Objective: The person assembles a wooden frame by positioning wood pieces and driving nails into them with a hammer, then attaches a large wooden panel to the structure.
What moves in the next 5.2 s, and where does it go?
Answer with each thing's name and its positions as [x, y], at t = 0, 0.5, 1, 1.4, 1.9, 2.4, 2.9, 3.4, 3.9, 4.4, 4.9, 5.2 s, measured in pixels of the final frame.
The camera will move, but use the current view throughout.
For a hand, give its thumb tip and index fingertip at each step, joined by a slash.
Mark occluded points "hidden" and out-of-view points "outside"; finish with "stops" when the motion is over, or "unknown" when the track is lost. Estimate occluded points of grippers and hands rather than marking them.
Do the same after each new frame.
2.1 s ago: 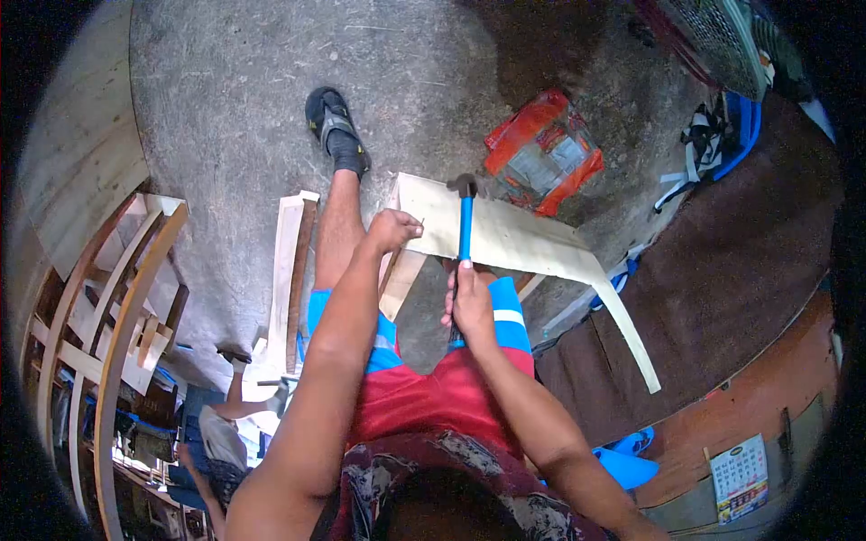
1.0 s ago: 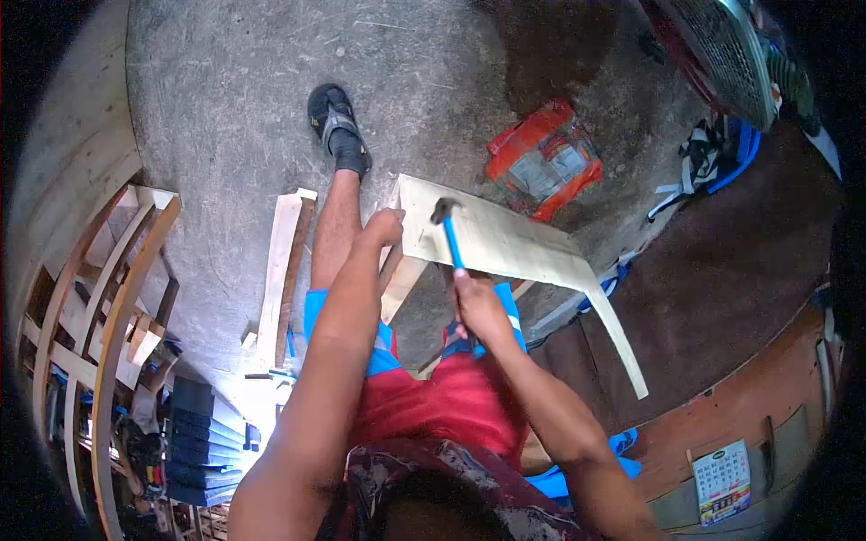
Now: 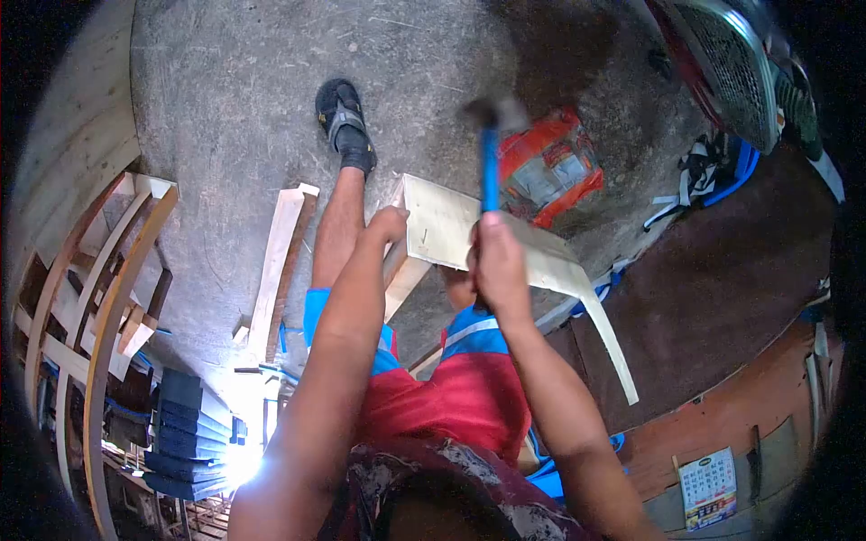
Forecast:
claw hammer with blue handle: [490, 189] [453, 235] [476, 223] [502, 181] [484, 224] [462, 281] [481, 297] [523, 265] [523, 243] [457, 280] [551, 284] [553, 294]
left hand: [402, 220]/[406, 218] [398, 223]/[407, 216] [407, 218]/[401, 220] [406, 219]/[400, 219] [402, 218]/[406, 217] [402, 218]/[407, 217] [415, 235]/[400, 233] [438, 228]/[428, 217] [380, 209]/[408, 228] [410, 213]/[404, 222] [533, 203]/[533, 199] [541, 186]/[541, 182]
right hand: [492, 226]/[476, 255] [466, 234]/[459, 269] [484, 224]/[484, 264] [495, 205]/[482, 249] [485, 244]/[476, 270] [468, 293]/[463, 323] [485, 310]/[468, 337] [526, 288]/[504, 306] [520, 266]/[493, 293] [461, 299]/[450, 323] [551, 314]/[538, 320] [552, 320]/[544, 325]

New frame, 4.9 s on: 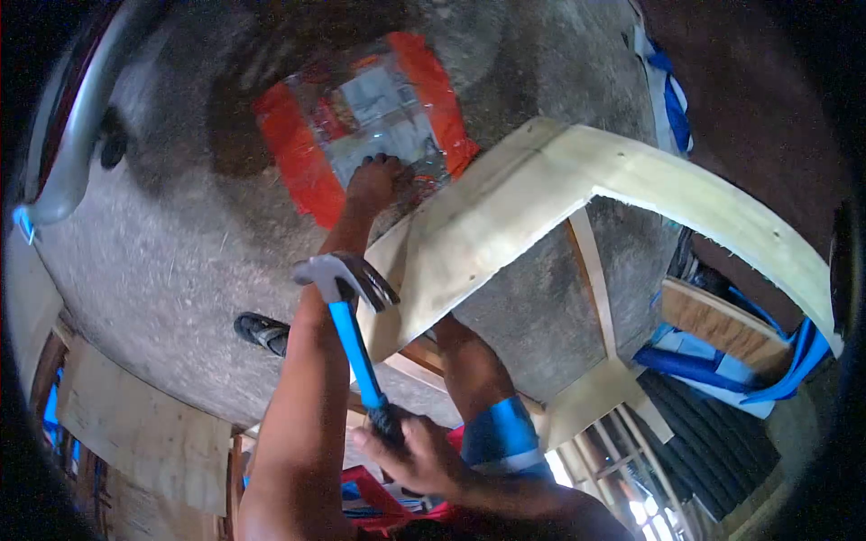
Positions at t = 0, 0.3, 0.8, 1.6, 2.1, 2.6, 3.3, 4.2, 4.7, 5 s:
claw hammer with blue handle: [356, 354] [427, 332] [433, 354] [498, 535] outside [562, 534] [550, 531] [547, 475] stops
left hand: [397, 175]/[396, 168] [362, 161]/[361, 156] [318, 261]/[314, 246] [574, 507]/[569, 504] [603, 508]/[600, 510] outside/[623, 540] outside [554, 453]/[556, 445] stops
right hand: [355, 433]/[371, 441] [412, 415]/[418, 425] [420, 416]/[437, 429] [534, 525]/[527, 520] outside [564, 537]/[561, 536] [553, 533]/[551, 532] [547, 479]/[546, 480] stops

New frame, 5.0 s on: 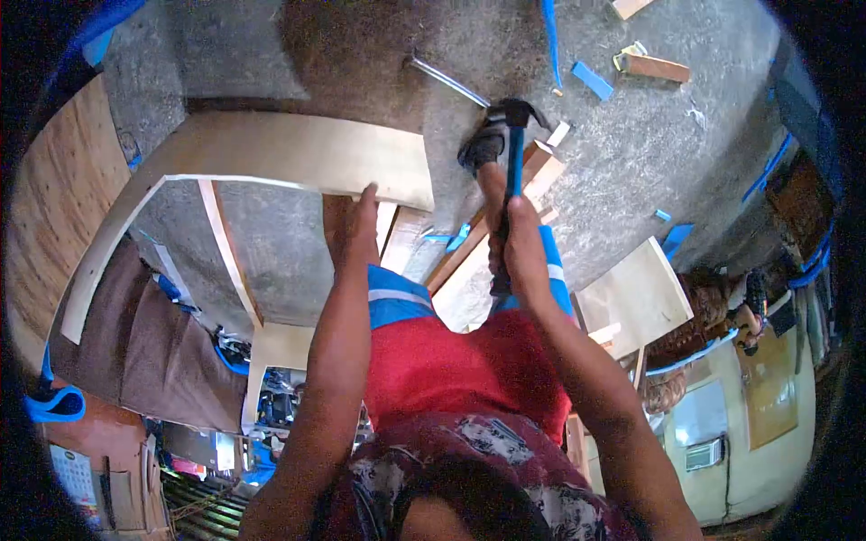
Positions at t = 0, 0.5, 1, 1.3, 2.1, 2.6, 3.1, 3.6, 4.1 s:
claw hammer with blue handle: [514, 183] [452, 224] [457, 214] [458, 215] [465, 201] [463, 191] [459, 199] [462, 204] [486, 167]
left hand: [377, 193]/[369, 193] [440, 245]/[449, 236] [438, 245]/[434, 237] [436, 245]/[435, 238] [419, 187]/[418, 184] [419, 186]/[418, 184] [420, 188]/[416, 186] [361, 180]/[366, 201] [364, 184]/[362, 208]
right hand: [509, 202]/[495, 234] [441, 261]/[443, 262] [445, 249]/[449, 259] [446, 247]/[450, 259] [470, 215]/[457, 241] [467, 210]/[456, 239] [468, 211]/[455, 245] [466, 225]/[457, 252] [481, 193]/[468, 224]

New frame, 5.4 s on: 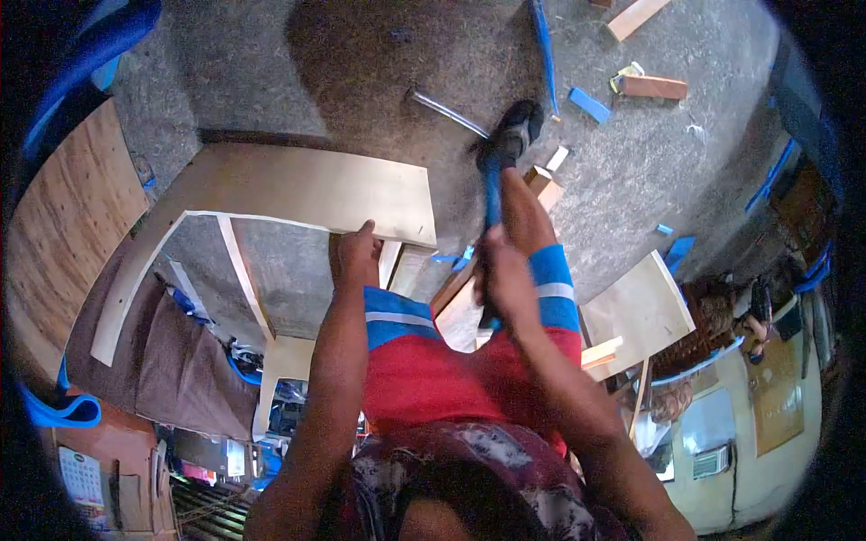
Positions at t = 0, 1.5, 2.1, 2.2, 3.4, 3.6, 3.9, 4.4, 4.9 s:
claw hammer with blue handle: [492, 214] [463, 256] [470, 252] [465, 253] [459, 240] [448, 254] [445, 259] [501, 211] [546, 189]
left hand: [373, 220]/[375, 245] [370, 231]/[371, 244] [415, 218]/[418, 211] [421, 223]/[422, 221] [415, 235]/[414, 232] [408, 231]/[405, 230] [347, 226]/[355, 242] [358, 235]/[356, 241] [358, 230]/[355, 238]
right hand: [490, 234]/[476, 268] [458, 268]/[460, 286] [453, 278]/[456, 290] [452, 279]/[454, 292] [461, 258]/[445, 293] [454, 264]/[445, 302] [449, 265]/[445, 304] [502, 237]/[481, 276] [526, 221]/[487, 213]

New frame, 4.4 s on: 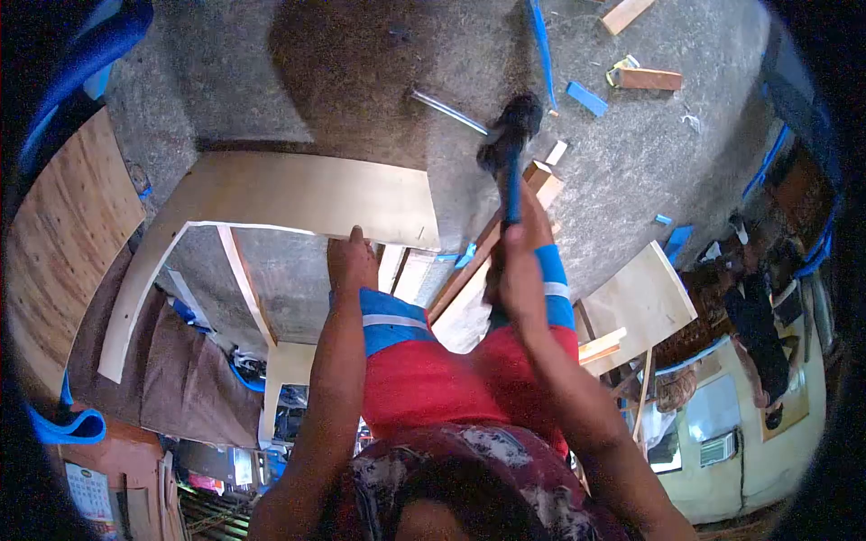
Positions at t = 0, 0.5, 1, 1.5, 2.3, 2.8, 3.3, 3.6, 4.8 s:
claw hammer with blue handle: [511, 206] [556, 182] [479, 247] [449, 270] [496, 246] [453, 266] [463, 277] [578, 206] [482, 217]
left hand: [362, 236]/[360, 242] [363, 231]/[360, 239] [357, 229]/[358, 240] [358, 230]/[365, 247] [357, 228]/[353, 237] [358, 230]/[357, 238] [359, 227]/[367, 234] [366, 229]/[374, 239] [440, 262]/[424, 246]
right hand: [514, 231]/[494, 272] [538, 215]/[497, 208] [477, 259]/[474, 280] [453, 288]/[455, 318] [464, 273]/[471, 276] [456, 276]/[461, 297] [464, 292]/[464, 323] [536, 244]/[523, 253] [489, 240]/[489, 272]

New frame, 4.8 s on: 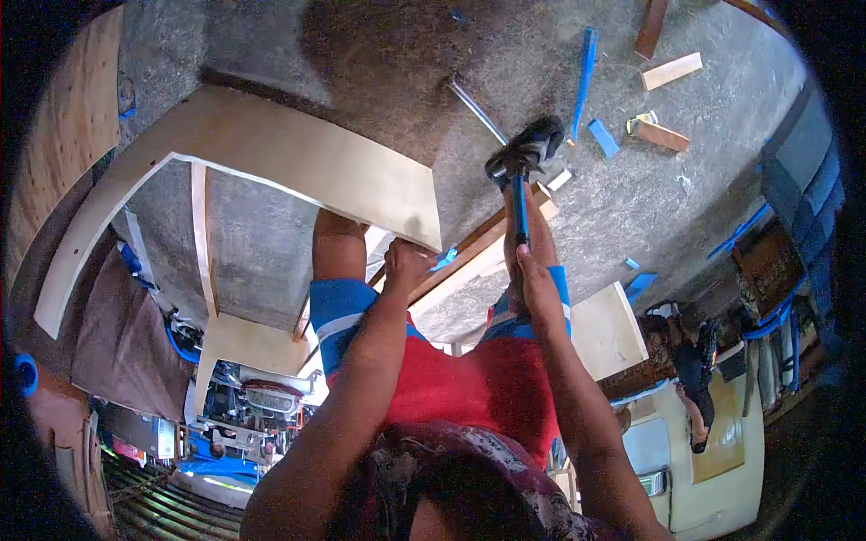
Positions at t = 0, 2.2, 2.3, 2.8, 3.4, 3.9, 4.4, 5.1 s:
claw hammer with blue handle: [521, 223] hidden hidden hidden hidden hidden hidden [89, 389]

